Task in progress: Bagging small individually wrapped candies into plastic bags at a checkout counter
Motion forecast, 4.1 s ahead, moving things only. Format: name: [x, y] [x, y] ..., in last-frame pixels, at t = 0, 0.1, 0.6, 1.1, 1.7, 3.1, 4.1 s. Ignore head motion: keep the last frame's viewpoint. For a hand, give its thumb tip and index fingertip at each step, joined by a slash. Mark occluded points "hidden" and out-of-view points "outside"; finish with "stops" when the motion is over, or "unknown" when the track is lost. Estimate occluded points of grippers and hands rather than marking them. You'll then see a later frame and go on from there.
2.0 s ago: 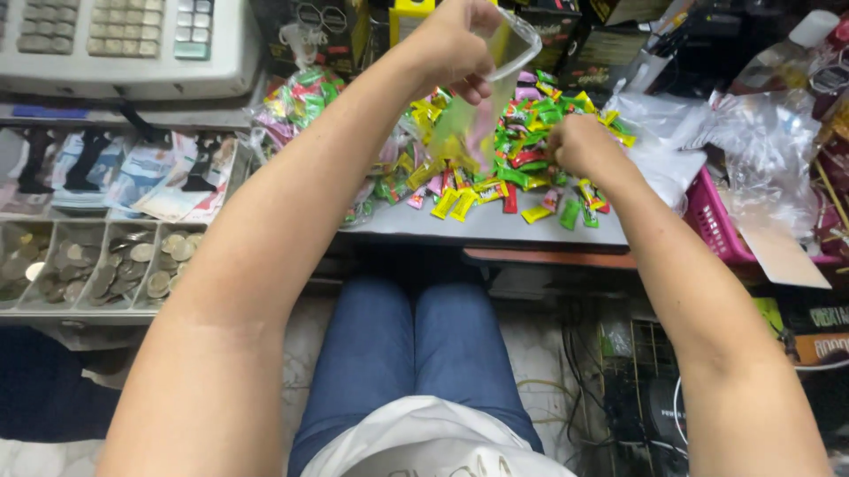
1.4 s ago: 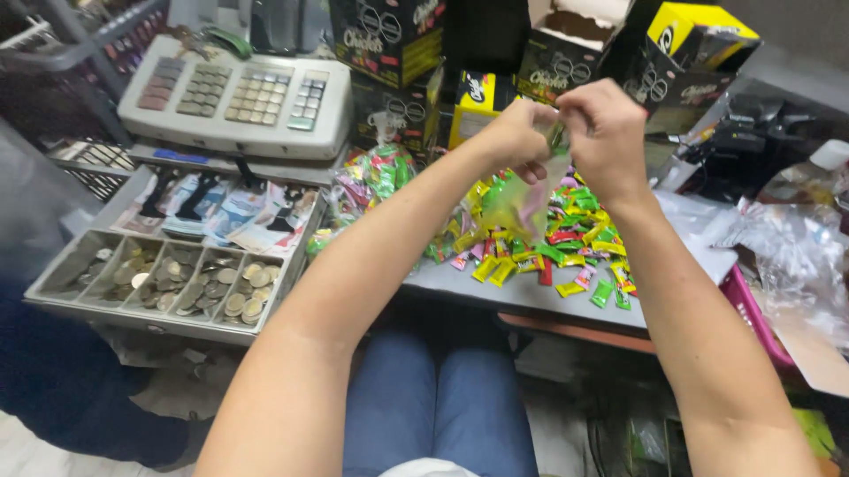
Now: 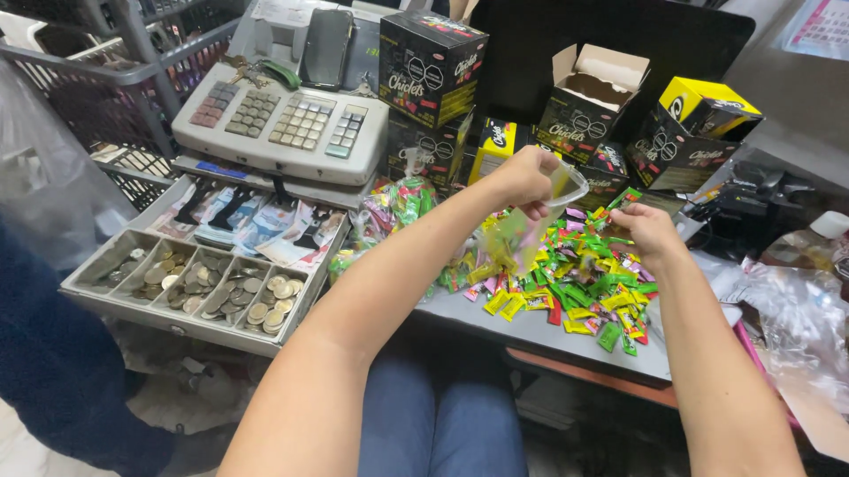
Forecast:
clear plastic bag of candies: [525, 225] [524, 226] [542, 225] [543, 225] [549, 226] [541, 228] [536, 228]
small handful of mixed wrapped candies: [622, 205] [622, 204] [610, 158] [595, 146] [599, 158] [584, 165] hidden
left hand: [543, 194]/[552, 168] [543, 192]/[553, 167] [550, 199]/[572, 168] [559, 206]/[574, 176] [563, 207]/[573, 171] [561, 206]/[575, 169] [559, 206]/[569, 181]
right hand: [609, 211]/[614, 217] [614, 208]/[617, 213] [605, 160]/[594, 152] [596, 161]/[590, 132] [589, 167]/[582, 143] [570, 178]/[572, 166] [600, 255]/[594, 256]

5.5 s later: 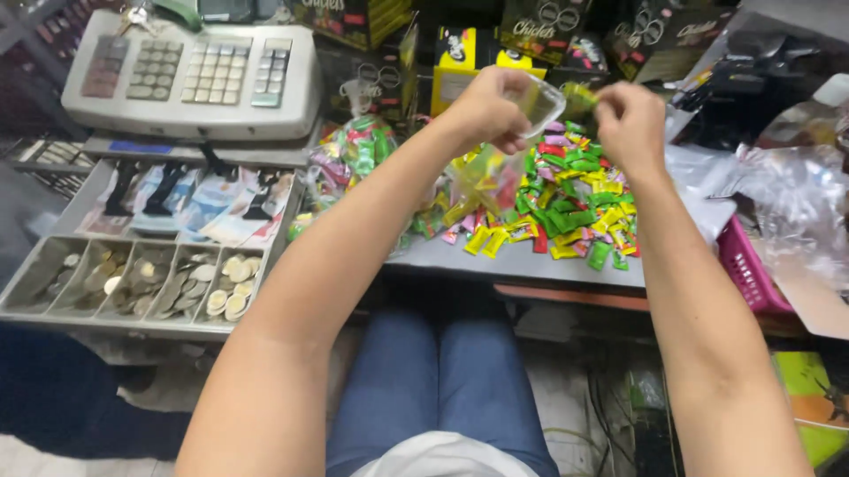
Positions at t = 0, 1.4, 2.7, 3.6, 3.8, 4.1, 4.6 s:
green wrapped candy: hidden hidden hidden hidden [579, 184] [598, 93] hidden
left hand: [521, 133]/[528, 82] [512, 124]/[512, 77] [520, 129]/[531, 80] [533, 123]/[534, 76] [537, 127]/[541, 83] [540, 129]/[541, 84] [520, 136]/[541, 83]
right hand: [602, 107]/[593, 102] [587, 125]/[571, 112] [567, 119]/[571, 106] [581, 204]/[600, 201] [586, 188]/[580, 185] [613, 86]/[604, 72] [587, 105]/[582, 91]

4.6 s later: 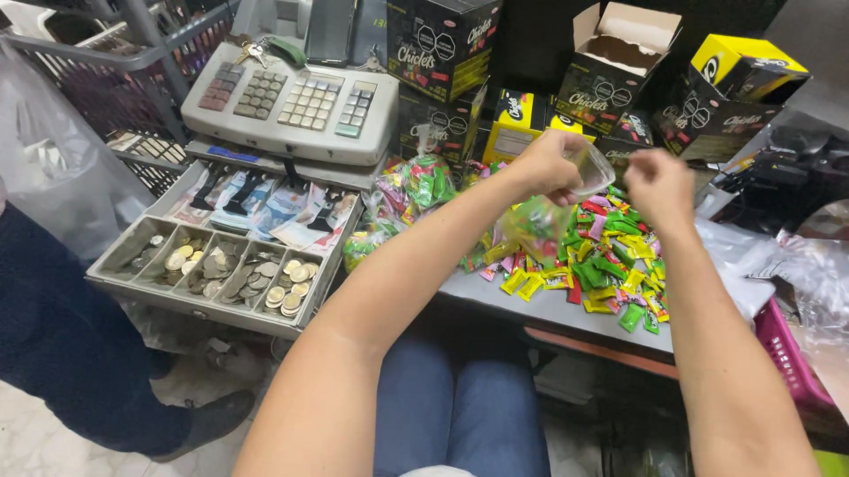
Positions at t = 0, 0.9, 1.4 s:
small bunch of green wrapped candies: hidden [587, 229] [650, 181]
right hand: [632, 171]/[628, 158] [591, 240]/[591, 224] [644, 180]/[630, 179]

